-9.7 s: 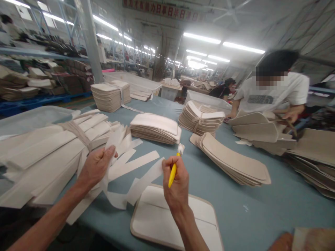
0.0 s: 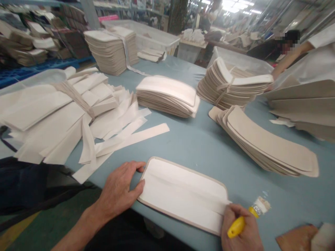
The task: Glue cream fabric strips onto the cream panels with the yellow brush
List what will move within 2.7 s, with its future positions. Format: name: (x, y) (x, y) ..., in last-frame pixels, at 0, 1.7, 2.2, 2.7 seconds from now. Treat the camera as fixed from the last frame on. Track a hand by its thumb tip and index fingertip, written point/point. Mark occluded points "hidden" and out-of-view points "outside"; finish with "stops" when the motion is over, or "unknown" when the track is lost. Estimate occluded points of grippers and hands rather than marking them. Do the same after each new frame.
yellow glue brush: (248, 216) (246, 213) (246, 210) (241, 204)
cream fabric strip: (184, 190) (183, 188) (180, 185) (179, 184)
right hand: (228, 209)/(231, 207) (234, 204)/(227, 201) (232, 202)/(228, 197) (228, 201)/(225, 195)

